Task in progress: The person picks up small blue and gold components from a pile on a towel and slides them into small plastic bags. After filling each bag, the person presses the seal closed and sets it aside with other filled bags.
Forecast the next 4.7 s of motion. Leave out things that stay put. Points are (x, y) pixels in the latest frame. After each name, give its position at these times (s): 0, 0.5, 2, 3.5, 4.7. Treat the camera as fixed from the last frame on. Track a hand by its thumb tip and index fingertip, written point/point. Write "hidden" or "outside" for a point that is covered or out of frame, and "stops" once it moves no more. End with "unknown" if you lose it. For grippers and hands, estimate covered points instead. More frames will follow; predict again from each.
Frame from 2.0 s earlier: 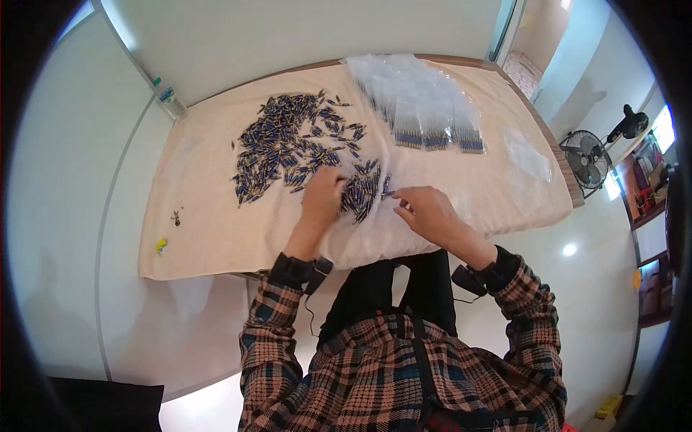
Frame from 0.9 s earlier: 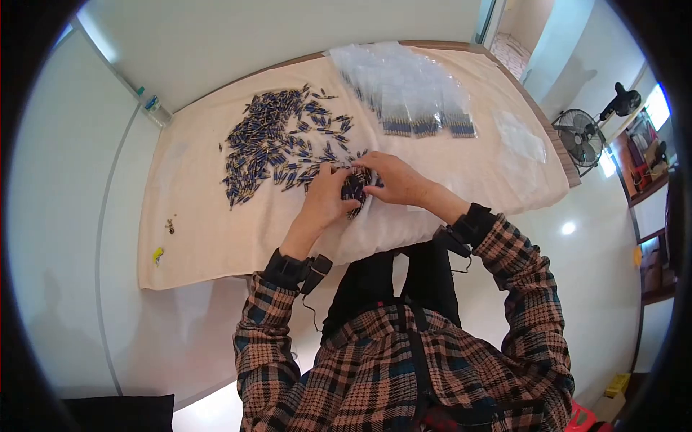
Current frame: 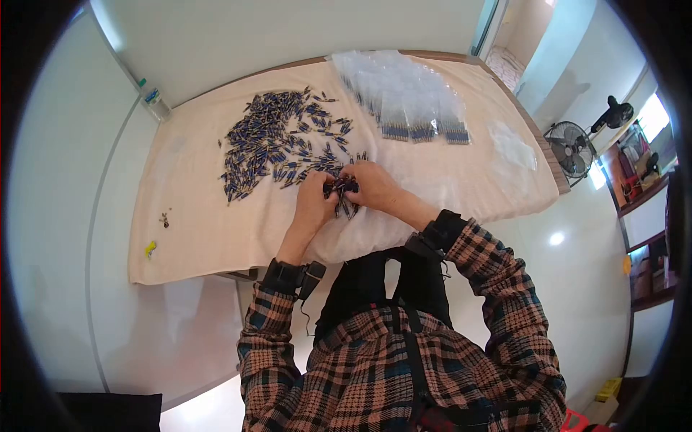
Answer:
left hand: (331, 191)/(330, 176) (340, 192)/(339, 184) (343, 186)/(341, 179) (349, 179)/(349, 182) (348, 188)/(346, 187)
right hand: (349, 192)/(344, 175) (357, 181)/(352, 175) (355, 176)/(353, 177) stops

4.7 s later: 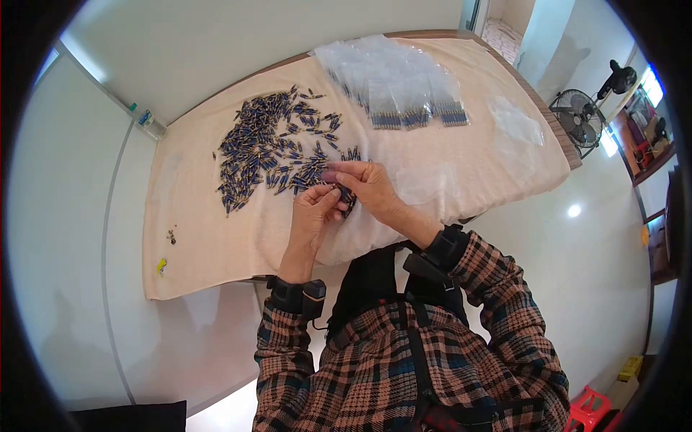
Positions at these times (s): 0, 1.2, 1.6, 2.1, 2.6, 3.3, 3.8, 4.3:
bunch of blue and gold components: (333, 181) (475, 182) (455, 179) (435, 177) stops
bunch of blue and gold components: hidden hidden hidden hidden hidden hidden (325, 189) (337, 180)
left hand: (336, 189)/(334, 189) (409, 195)/(411, 183) (420, 198)/(423, 185) (419, 198)/(420, 185) (417, 197)/(419, 189) (328, 189)/(310, 191) (322, 194)/(313, 193) (332, 186)/(332, 190)
right hand: (337, 177)/(326, 169) (486, 188)/(485, 186) (468, 177)/(466, 178) (449, 177)/(450, 176) (452, 175)/(457, 177) (336, 190)/(340, 179) (335, 189)/(335, 184) (344, 178)/(345, 178)

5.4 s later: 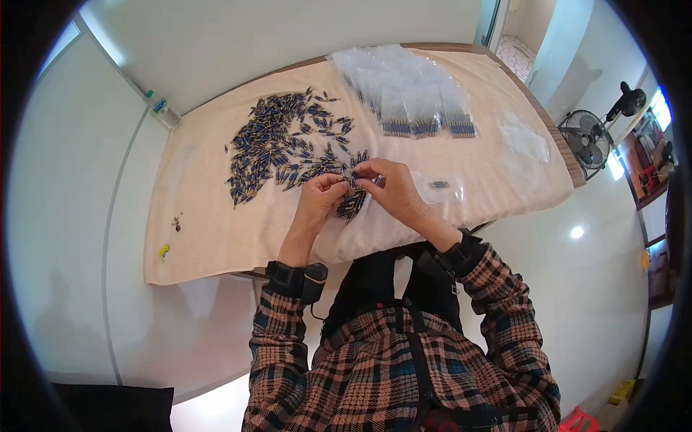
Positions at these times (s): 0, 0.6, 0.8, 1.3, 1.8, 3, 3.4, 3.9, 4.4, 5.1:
bunch of blue and gold components: (350, 179) (353, 187) (357, 185) (354, 184) (370, 178) (394, 200) (412, 210) (442, 231) (459, 230) (455, 236)
left hand: (347, 182)/(346, 183) (352, 192)/(356, 190) (347, 192)/(353, 189) (352, 188)/(349, 180) (346, 185)/(342, 170) (385, 196)/(387, 195) (407, 212)/(407, 210) (439, 234)/(439, 227) (453, 237)/(454, 241) (453, 244)/(454, 253)
right hand: (360, 180)/(356, 171) (369, 188)/(359, 181) (370, 182)/(365, 176) (360, 190)/(358, 188) (375, 178)/(372, 177) (407, 193)/(400, 188) (410, 223)/(408, 204) (439, 243)/(437, 237) (458, 231)/(454, 229) (463, 236)/(458, 233)

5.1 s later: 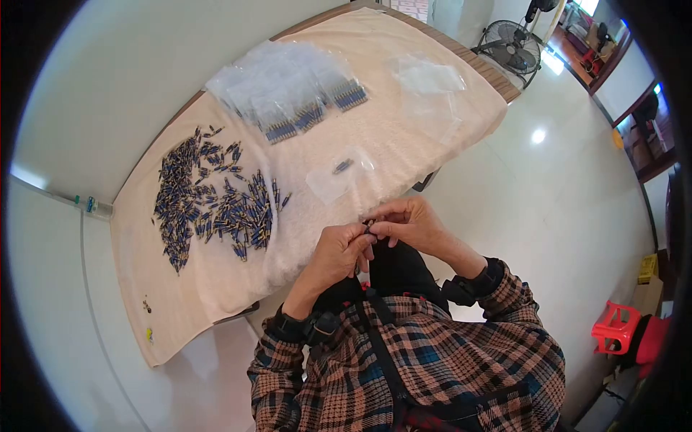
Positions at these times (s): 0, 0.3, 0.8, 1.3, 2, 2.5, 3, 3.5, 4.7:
bunch of blue and gold components: (343, 166) (343, 166) (343, 166) (334, 181) (337, 182) (345, 173) stops
bunch of blue and gold components: (369, 226) (384, 221) (378, 154) (364, 159) (364, 151) (365, 148) (363, 145) (355, 164) (360, 169)
left hand: (369, 234)/(375, 243) (372, 227)/(377, 229) (332, 200)/(327, 185) (333, 203)/(330, 191) (330, 187)/(329, 176) (337, 180)/(338, 165) (337, 184)/(340, 164) (340, 185)/(340, 164) (344, 182)/(341, 169)
right hand: (376, 224)/(370, 221) (392, 217)/(388, 212) (385, 149)/(385, 150) (368, 155)/(369, 157) (373, 144)/(373, 145) (374, 144)/(374, 145) (370, 141)/(370, 141) (361, 158)/(361, 155) (368, 163)/(366, 161)

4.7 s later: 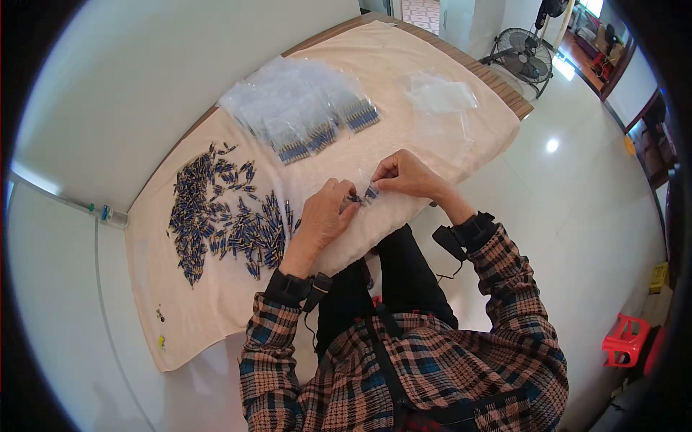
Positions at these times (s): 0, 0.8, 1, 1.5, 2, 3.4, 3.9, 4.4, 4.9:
small clear plastic bag: (358, 191) (358, 190) (356, 191) (352, 199) stops
bunch of blue and gold components: (371, 193) (371, 196) (367, 194) (360, 196) (354, 188) (352, 202) (345, 199) (344, 205) (344, 205)
left hand: (355, 206)/(352, 193) (351, 202)/(343, 196) (350, 210)/(343, 204) (354, 225)/(351, 212) (355, 219)/(349, 213) (352, 228)/(349, 223) (352, 229)/(347, 227) (280, 261)/(272, 249) (265, 252)/(256, 245)
right hand: (379, 188)/(377, 185) (377, 190)/(376, 187) (374, 188)/(373, 185) (367, 191)/(366, 190) (361, 185)/(362, 183) (363, 204)/(365, 196) (355, 197)/(368, 186) (367, 184)/(370, 181) (312, 239)/(310, 234)

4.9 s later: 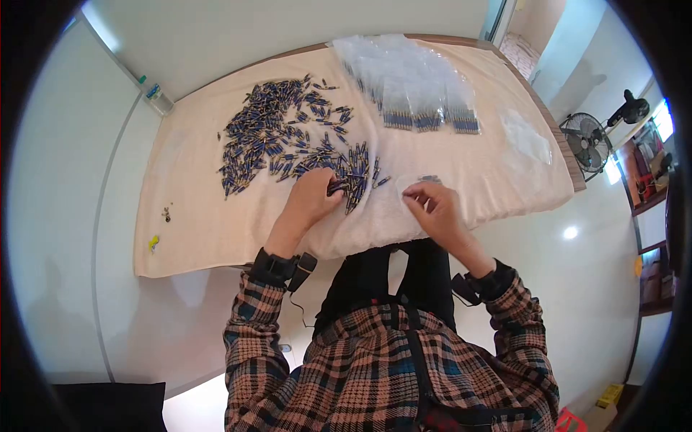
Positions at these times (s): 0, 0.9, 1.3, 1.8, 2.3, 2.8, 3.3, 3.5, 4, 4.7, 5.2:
bunch of blue and gold components: (337, 187) (345, 175) (347, 177) (344, 179) (339, 174) (353, 180) (365, 189) (368, 189) (378, 181) (400, 182) (428, 207)
left hand: (338, 194)/(333, 182) (347, 183)/(342, 180) (347, 182)/(345, 186) (345, 189)/(342, 195) (328, 173)/(330, 168) (349, 186)/(349, 181) (365, 195)/(366, 196) (369, 197)/(369, 199) (375, 180)/(375, 186) (396, 184)/(405, 182) (425, 210)/(428, 197)
right hand: (407, 200)/(407, 194) (353, 179)/(352, 173) (353, 178)/(351, 171) (349, 182)/(345, 179) (354, 182)/(353, 181) (359, 184)/(357, 178) (370, 190)/(367, 184) (373, 191)/(370, 186) (383, 192)/(384, 180) (406, 192)/(404, 188) (436, 214)/(434, 210)

